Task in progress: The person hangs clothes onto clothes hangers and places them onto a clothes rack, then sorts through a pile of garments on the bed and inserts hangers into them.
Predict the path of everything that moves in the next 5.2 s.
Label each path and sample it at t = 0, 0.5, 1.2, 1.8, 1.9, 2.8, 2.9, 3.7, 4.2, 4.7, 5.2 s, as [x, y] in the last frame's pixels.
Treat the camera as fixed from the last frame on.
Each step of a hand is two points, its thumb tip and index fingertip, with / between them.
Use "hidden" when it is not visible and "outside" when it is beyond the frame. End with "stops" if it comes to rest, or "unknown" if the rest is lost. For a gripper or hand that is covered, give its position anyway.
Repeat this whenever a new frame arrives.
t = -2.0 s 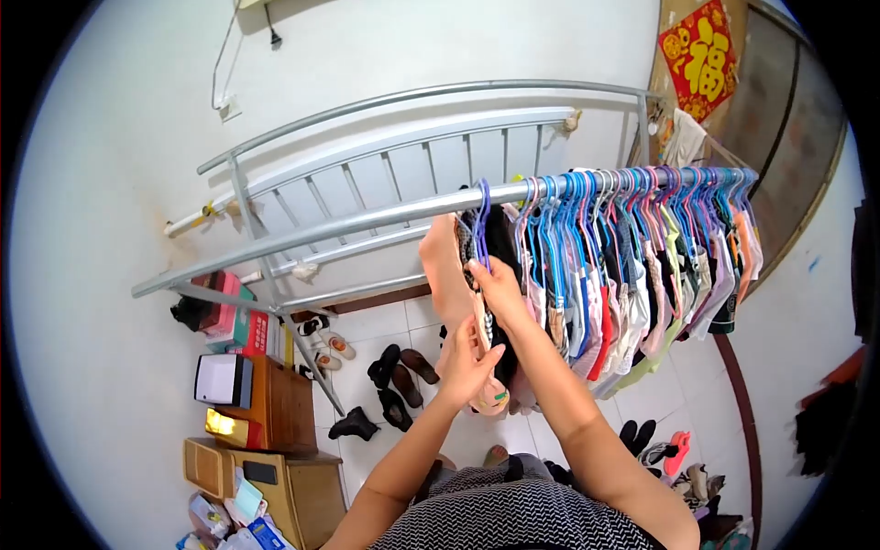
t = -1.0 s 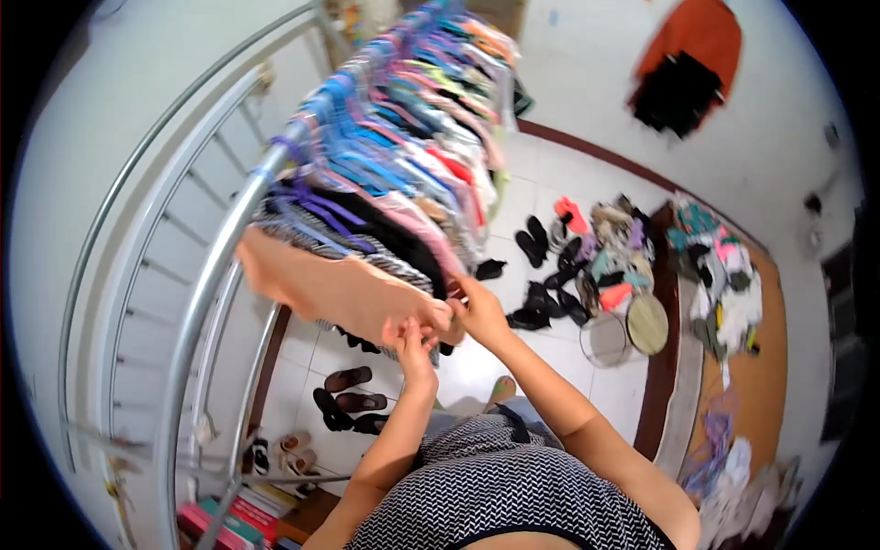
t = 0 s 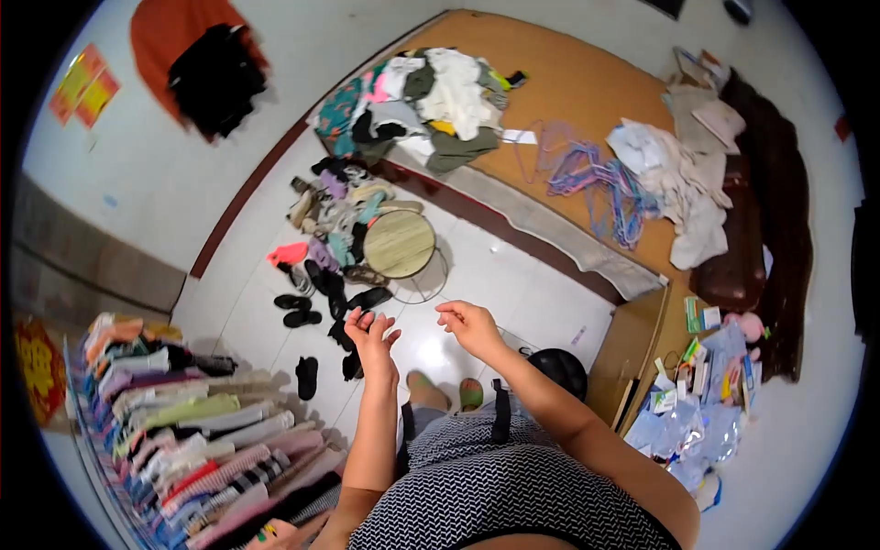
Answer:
plain white top: [463, 96] [463, 96] [463, 96] [463, 96] [463, 96] [457, 92] [456, 96] [480, 38] [522, 39] [540, 22] [494, 63]
light blue hanger: hidden hidden [547, 153] [547, 153] [547, 153] [528, 99] [525, 94] [494, 32] outside outside [536, 21]
left hand: [380, 316]/[361, 310] [409, 185]/[394, 183] [429, 135]/[419, 137] [476, 141]/[472, 145] [482, 134]/[478, 140] [471, 125]/[470, 120] [468, 132]/[468, 130] [497, 42]/[494, 34] [513, 26]/[509, 29] [520, 28]/[520, 28] [500, 19]/[508, 27]
right hand: [446, 316]/[439, 309] [469, 212]/[465, 211] [523, 155]/[523, 156] [553, 173]/[557, 172] [555, 165]/[560, 168] [541, 101]/[543, 104] [534, 97]/[534, 101] [505, 36]/[503, 32] outside outside [528, 21]/[535, 21]

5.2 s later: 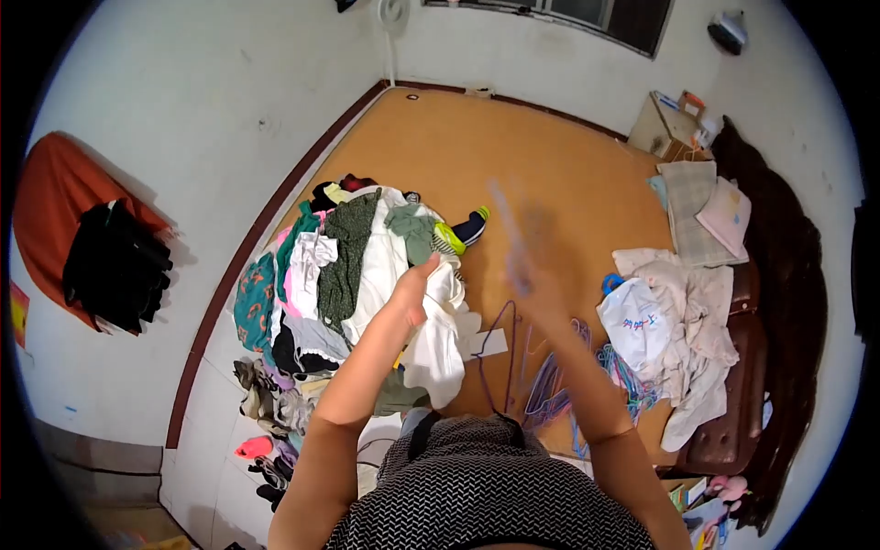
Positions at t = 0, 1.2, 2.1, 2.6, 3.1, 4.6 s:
plain white top: [437, 323] [444, 326] [515, 242] [504, 346] [505, 329] [503, 230]
light blue hanger: [513, 241] [481, 331] [569, 274] [529, 304] [570, 283] [484, 279]
white T-shirt with picture print: [311, 268] [311, 268] [311, 268] [311, 268] [311, 268] [438, 317]
left hand: [440, 255]/[457, 265] [429, 270]/[422, 266] [434, 337]/[427, 318] [430, 320]/[416, 281] [380, 343]/[376, 341] [418, 320]/[420, 311]
right hand: [499, 279]/[512, 255] [497, 342]/[483, 330] [573, 229]/[571, 243] [501, 316]/[506, 325] [536, 283]/[538, 284] [445, 286]/[438, 289]

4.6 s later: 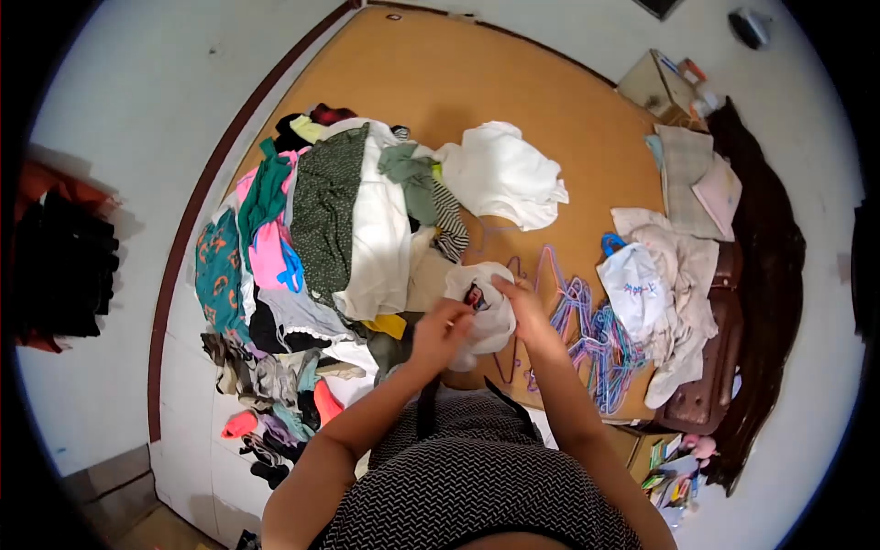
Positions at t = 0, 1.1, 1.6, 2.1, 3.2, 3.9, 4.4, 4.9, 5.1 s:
white T-shirt with picture print: [478, 305] [487, 367] [467, 408] [481, 375] [455, 262] [507, 348] [494, 347] [549, 180] [511, 167]
pink hanger: [550, 275] [550, 275] [552, 275] [564, 295] [539, 346] [535, 318] [553, 311] [593, 136] [552, 169]
left hand: [468, 321]/[468, 308] [477, 363]/[475, 353] [454, 421]/[437, 417] [478, 371]/[474, 364] [452, 363]/[438, 349] [467, 364]/[435, 345] [433, 367]/[415, 351] [384, 363]/[368, 350] [346, 308]/[338, 302]
right hand: [496, 276]/[484, 277] [537, 322]/[523, 329] [536, 294]/[532, 297] [559, 356]/[554, 359] [565, 358]/[543, 347] [547, 344]/[532, 336] [566, 329]/[559, 325] [615, 150]/[608, 140] [560, 186]/[550, 177]

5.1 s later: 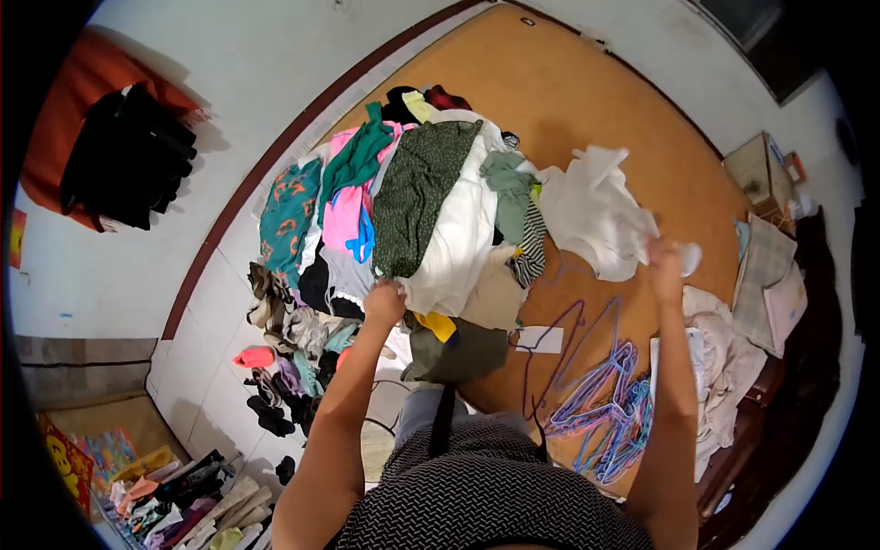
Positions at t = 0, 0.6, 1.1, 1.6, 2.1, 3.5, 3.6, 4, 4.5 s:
pink hanger: [648, 232] [552, 265] stops
dark green dotted camisole: [417, 192] [424, 183] [513, 313] [517, 384] [512, 385] [516, 366] [512, 365] [511, 359] [519, 365]
lavender-blue hanger: [588, 341] [588, 341] [588, 341] [588, 341] [600, 340] [662, 342] [667, 345] [642, 332] [642, 332]
pale blue hanger: hidden hidden hidden hidden hidden [656, 374] [658, 371] [659, 389] [616, 423]
left hand: [404, 298]/[399, 288] [438, 240]/[439, 232] [548, 300]/[551, 292] [481, 370]/[489, 364] [487, 390]/[488, 385] [532, 355]/[542, 362] [512, 357]/[523, 362] [502, 352]/[515, 347] [534, 357]/[539, 355]
right hand: [652, 254]/[645, 241] [497, 363]/[501, 346] [562, 351]/[571, 330] [585, 411]/[590, 399] [574, 376]/[572, 374] [637, 402]/[644, 390] [632, 417]/[641, 403] [654, 440]/[655, 430] [634, 450]/[631, 439]

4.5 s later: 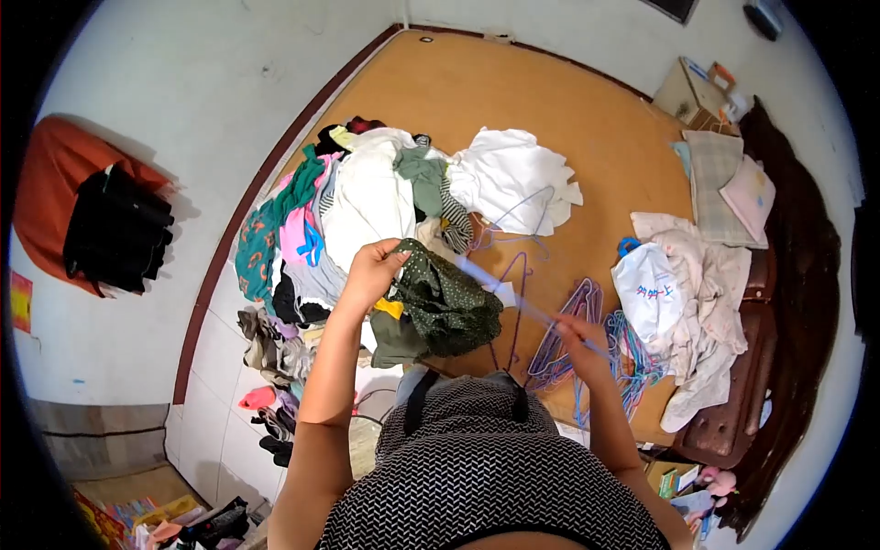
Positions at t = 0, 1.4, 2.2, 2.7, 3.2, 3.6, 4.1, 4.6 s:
dark green dotted camisole: [447, 302] [414, 291] [474, 263] [436, 288] [469, 257] [472, 278] [472, 274] [515, 284]
pale blue hanger: [523, 302] [512, 263] stops
left hand: [407, 252]/[414, 251] [408, 230]/[421, 227] [342, 223]/[351, 227] [434, 180]/[452, 175] [424, 281]/[421, 259] [398, 272]/[408, 263] [404, 254]/[395, 246] [470, 281]/[467, 279]
right hand: [559, 327]/[553, 319] [483, 303]/[491, 273] [524, 210]/[524, 198] [435, 242]/[434, 254] [628, 71]/[598, 85] [644, 103]/[620, 115] [658, 115]/[633, 126] [678, 124]/[653, 144]

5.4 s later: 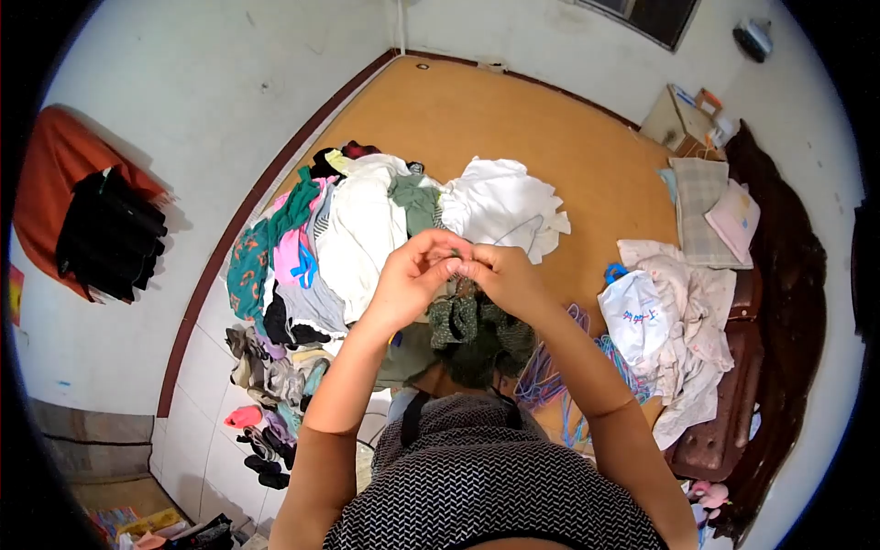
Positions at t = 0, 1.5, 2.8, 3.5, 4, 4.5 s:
dark green dotted camisole: [477, 330] [461, 353] [459, 353] [462, 360] [472, 344] [466, 351]
left hand: [462, 265]/[468, 253] [428, 319]/[433, 310] [438, 317]/[432, 323] [453, 329]/[449, 321] [436, 328]/[423, 337] [447, 309]/[457, 314]
right hand: [461, 267]/[469, 266] [445, 308]/[442, 311] [455, 317]/[455, 319] [459, 325]/[457, 324] [485, 281]/[478, 263] [488, 324]/[488, 304]

